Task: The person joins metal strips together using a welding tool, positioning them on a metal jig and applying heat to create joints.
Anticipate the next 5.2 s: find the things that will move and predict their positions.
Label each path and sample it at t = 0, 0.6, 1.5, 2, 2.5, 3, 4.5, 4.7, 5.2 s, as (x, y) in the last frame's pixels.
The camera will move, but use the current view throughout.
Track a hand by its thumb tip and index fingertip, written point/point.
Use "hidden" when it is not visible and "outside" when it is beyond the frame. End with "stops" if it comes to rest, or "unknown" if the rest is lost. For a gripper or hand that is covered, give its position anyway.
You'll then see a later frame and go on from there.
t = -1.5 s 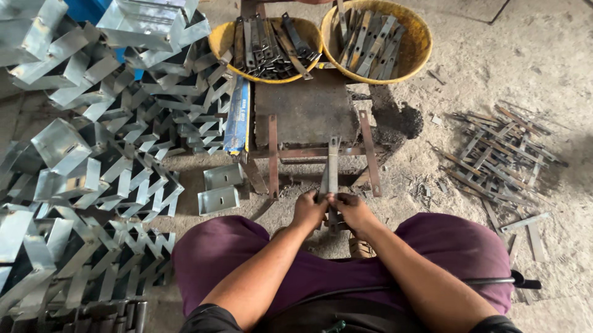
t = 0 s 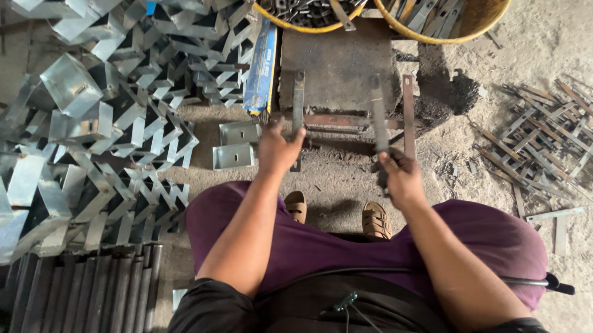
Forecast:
gray metal strip with holes: (298, 115) (297, 119) (295, 122) (293, 123) (297, 122) (300, 124) hidden (312, 116) (312, 116)
gray metal strip with holes: (379, 122) (430, 116) (410, 125) (413, 127) (431, 135) (428, 135) (429, 134) (440, 135) (445, 137)
left hand: (303, 129)/(280, 116) (305, 140)/(291, 119) (296, 132)/(281, 119) (294, 133)/(280, 120) (294, 129)/(281, 116) (292, 132)/(279, 119) (387, 93)/(378, 77) (420, 74)/(412, 63) (412, 54)/(407, 47)
right hand: (383, 156)/(376, 154) (418, 145)/(431, 134) (395, 152)/(407, 139) (395, 156)/(406, 140) (424, 161)/(436, 148) (407, 187)/(415, 181) (398, 186)/(423, 156) (404, 174)/(434, 146) (408, 171)/(429, 144)

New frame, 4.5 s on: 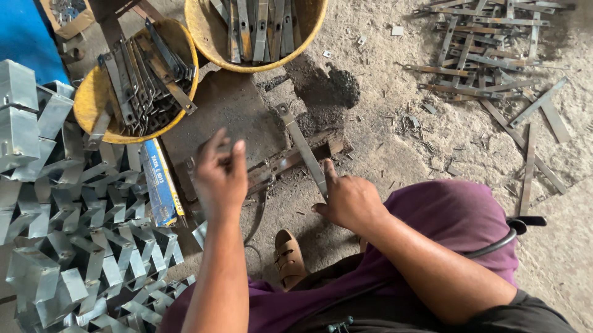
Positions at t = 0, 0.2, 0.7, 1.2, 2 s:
gray metal strip with holes: (305, 154) (308, 155) (314, 153) (292, 180) (292, 180)
small bunch of flat metal strips: hidden hidden (254, 11) (271, 127) (280, 237)
left hand: (240, 143)/(225, 132) (273, 88)/(261, 80) (268, 59)/(262, 54) (281, 137)/(282, 119) (266, 260)/(266, 253)
right hand: (321, 209)/(332, 159) (313, 199)/(331, 148) (313, 197)/(325, 149) (320, 163)/(328, 134) (289, 228)/(291, 217)

